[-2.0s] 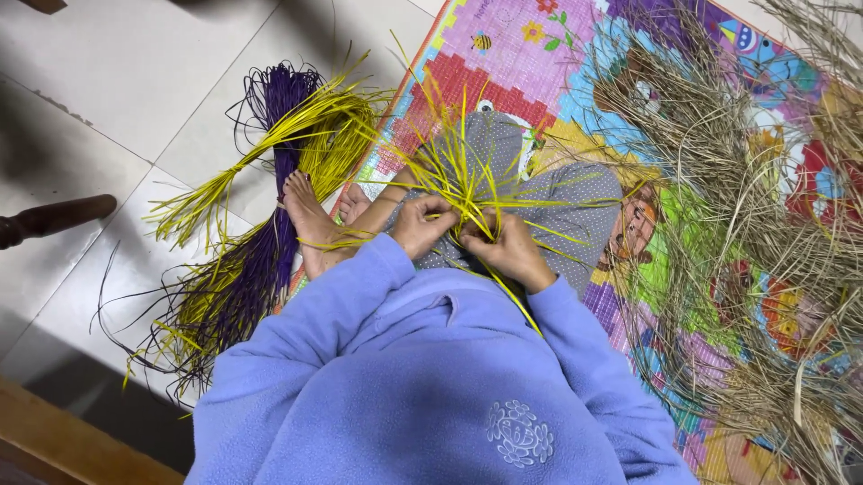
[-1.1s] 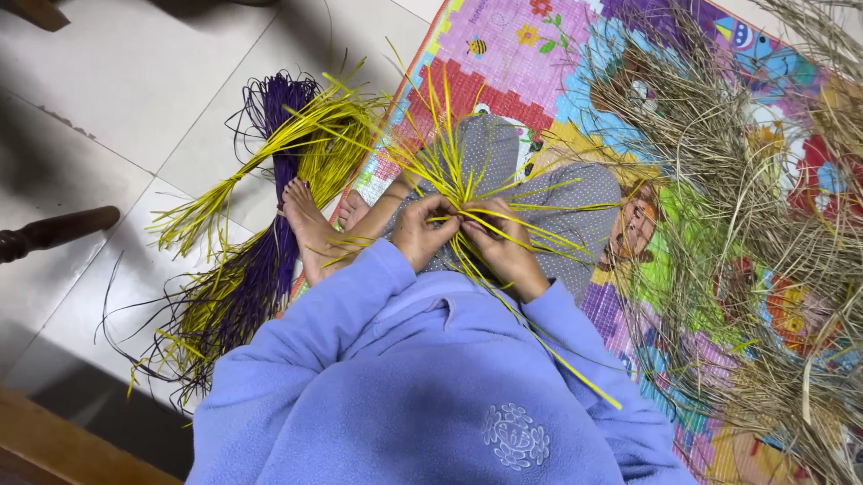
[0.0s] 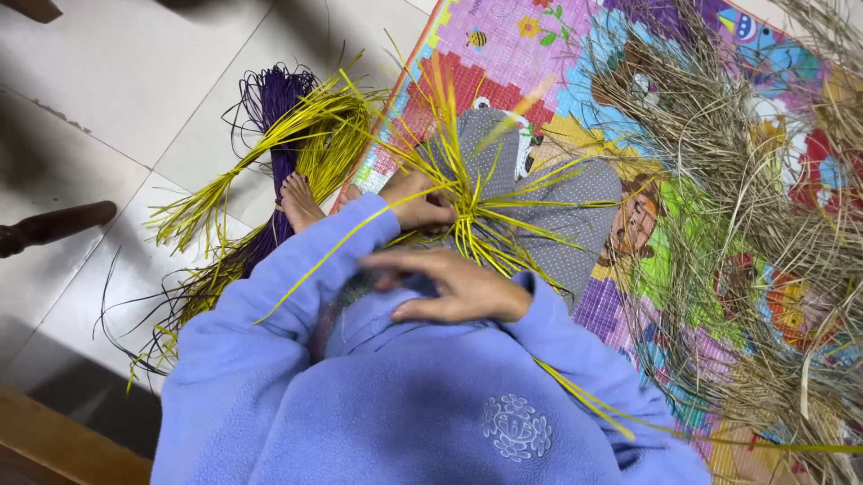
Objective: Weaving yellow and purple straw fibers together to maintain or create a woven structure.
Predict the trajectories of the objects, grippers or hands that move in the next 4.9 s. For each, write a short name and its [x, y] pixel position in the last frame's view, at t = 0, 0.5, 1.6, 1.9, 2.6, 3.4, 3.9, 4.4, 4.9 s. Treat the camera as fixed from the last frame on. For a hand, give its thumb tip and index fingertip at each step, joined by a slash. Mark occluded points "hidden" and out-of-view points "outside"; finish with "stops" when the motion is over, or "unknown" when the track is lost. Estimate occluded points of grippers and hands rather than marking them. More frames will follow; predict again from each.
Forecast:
yellow woven straw piece: [467, 210] [456, 211] [458, 195] [457, 193] [463, 204] [464, 213] stops
left hand: [454, 216]/[445, 218] [438, 202]/[442, 208] [453, 219]/[450, 217] [455, 217]/[452, 216] [454, 222]/[454, 217] [449, 216]/[451, 214] [458, 224]/[454, 222] [450, 221]/[456, 216] [463, 229]/[458, 224]
right hand: [393, 317]/[362, 265] [466, 227]/[462, 206] [459, 208]/[464, 204] [464, 206]/[464, 206] [461, 204]/[462, 197] [466, 224]/[463, 216] [469, 210]/[465, 208] [467, 213]/[467, 206] [464, 218]/[469, 214]

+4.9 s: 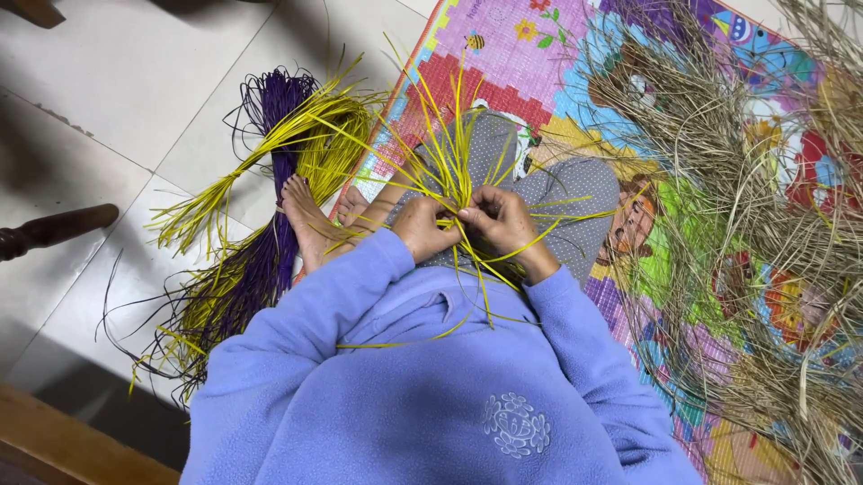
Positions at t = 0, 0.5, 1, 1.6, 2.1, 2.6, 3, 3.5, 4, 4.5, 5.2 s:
yellow woven straw piece: [457, 213] [462, 209] [466, 202] [473, 203] [464, 204] [472, 203] [466, 209] [456, 209] stops
left hand: [461, 227]/[457, 222] [453, 215]/[455, 212] [461, 202]/[453, 205] [472, 211]/[463, 202] [459, 214]/[463, 207] [462, 209]/[453, 212] [455, 216]/[450, 216] [441, 204]/[442, 205] [439, 203]/[432, 206] [441, 214]/[441, 212] [448, 218]/[448, 216]
right hand: [462, 216]/[467, 212] [469, 242]/[466, 237] [652, 180]/[643, 189] [496, 211]/[494, 201] [467, 217]/[469, 201] [503, 184]/[488, 189] [409, 264]/[414, 268] [468, 220]/[475, 212] [458, 225]/[458, 230] [476, 221]/[477, 225] [457, 213]/[460, 214]

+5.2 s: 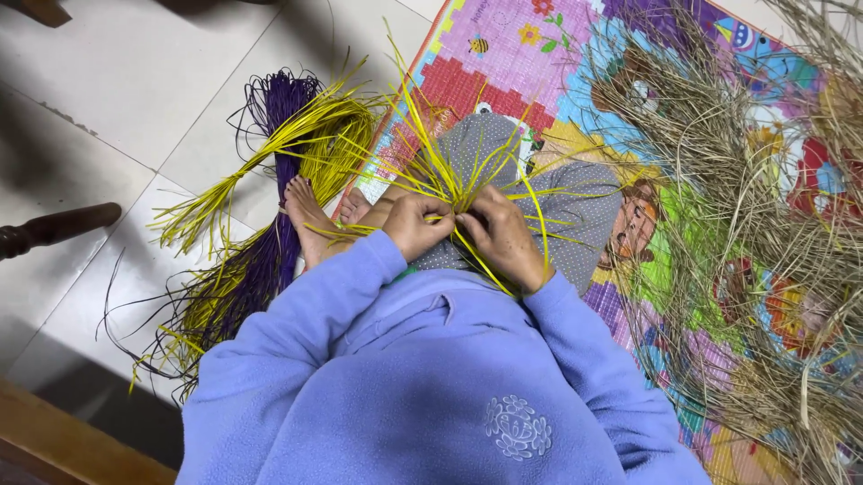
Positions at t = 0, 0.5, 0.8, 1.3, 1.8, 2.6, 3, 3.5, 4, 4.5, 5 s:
yellow woven straw piece: [460, 209] [458, 212] [459, 211] [459, 210] [464, 216] [462, 210] [461, 212] [456, 205] [465, 215] [460, 233] [463, 221]
left hand: [451, 221]/[451, 218] [445, 218]/[451, 217] [455, 231]/[452, 224] [454, 226]/[452, 228] [454, 224]/[454, 224] [452, 215]/[450, 214] [460, 226]/[456, 221] [448, 206]/[447, 209] [462, 218]/[456, 222] [377, 153]/[374, 144] [324, 165]/[328, 164]
right hand: [460, 216]/[463, 217] [463, 230]/[459, 229] [465, 212]/[456, 212] [466, 220]/[464, 212] [474, 226]/[465, 224] [472, 239]/[474, 235] [450, 256]/[473, 244] [577, 273]/[580, 224] [455, 257]/[471, 259] [471, 270]/[484, 277] [496, 273]/[504, 255]

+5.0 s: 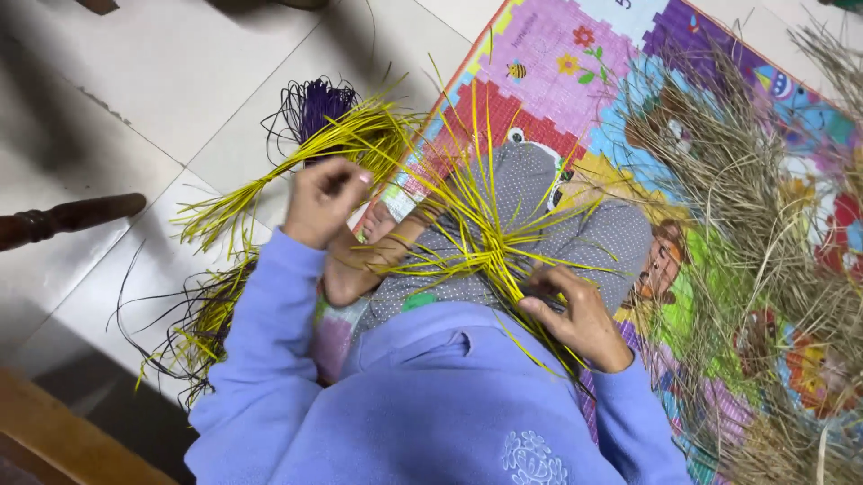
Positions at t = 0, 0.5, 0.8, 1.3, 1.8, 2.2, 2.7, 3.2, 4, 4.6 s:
tied yellow straw bundle: [297, 158] [297, 158] [297, 158] [226, 101] [357, 127] [458, 249] [472, 263] [469, 257] [473, 258] [415, 204]
single yellow straw strand: hidden hidden hidden hidden hidden hidden hidden hidden [571, 267] [563, 242]
left hand: [363, 180]/[367, 179] [436, 175]/[444, 149] [277, 115]/[249, 96] [226, 109]/[198, 103] [368, 173]/[367, 121] [439, 263]/[442, 256] [447, 274]/[452, 265] [448, 270]/[460, 264] [457, 270]/[464, 269] [401, 221]/[418, 209]
right hand: [521, 304]/[530, 286] [507, 298]/[511, 305] [522, 293]/[522, 298] [573, 299]/[569, 296] [581, 317]/[576, 307] [594, 311]/[595, 297] [648, 284]/[654, 273] [658, 279]/[654, 258] [621, 285]/[619, 275] [656, 272]/[655, 272]

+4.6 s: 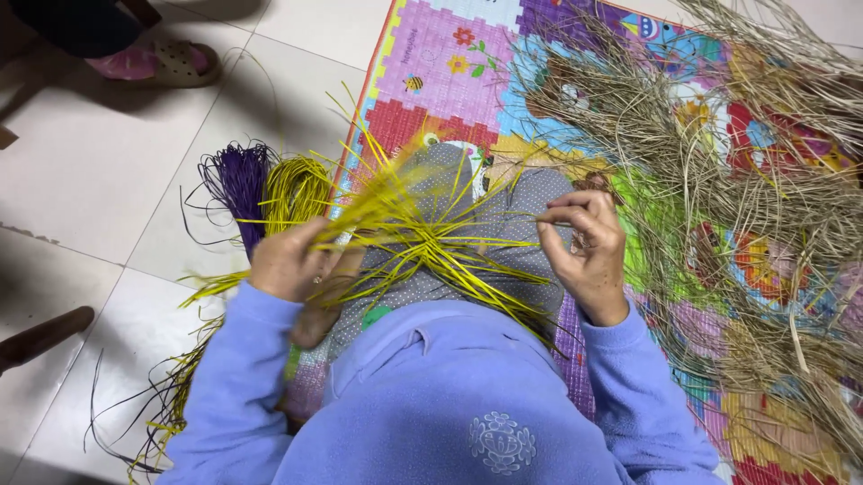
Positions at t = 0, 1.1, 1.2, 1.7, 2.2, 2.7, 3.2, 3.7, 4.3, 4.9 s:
tied yellow straw bundle: [330, 232] [185, 221] stops
single yellow straw strand: [458, 222] [381, 286] [391, 289] [425, 261] [471, 252] [467, 288] [472, 280] [484, 264] hidden hidden
left hand: [316, 251]/[329, 235] [392, 239]/[409, 233] [419, 257]/[430, 269] [424, 265]/[434, 275] [453, 265]/[459, 259] [456, 300]/[457, 292] [403, 232]/[422, 236] [390, 222]/[411, 224] [247, 218]/[201, 190] [410, 243]/[403, 254]
right hand: [545, 222]/[543, 222] [562, 243]/[564, 244] [557, 240]/[558, 242] [615, 193]/[625, 189] [483, 250]/[472, 249] [481, 310]/[490, 325] [530, 328]/[529, 332] [575, 314]/[569, 307] [457, 229]/[454, 231] [430, 244]/[428, 252]

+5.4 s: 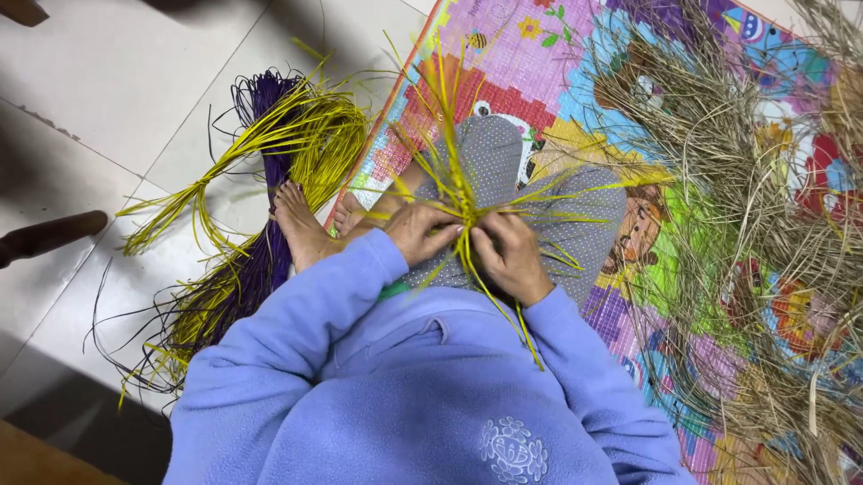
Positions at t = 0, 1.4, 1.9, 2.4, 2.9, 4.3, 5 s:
right hand: [476, 232]/[477, 231] [475, 239]/[482, 235] [473, 232]/[472, 218] [523, 194]/[518, 191] [463, 224]/[464, 220] [471, 223]/[467, 221] [473, 228]/[462, 227]

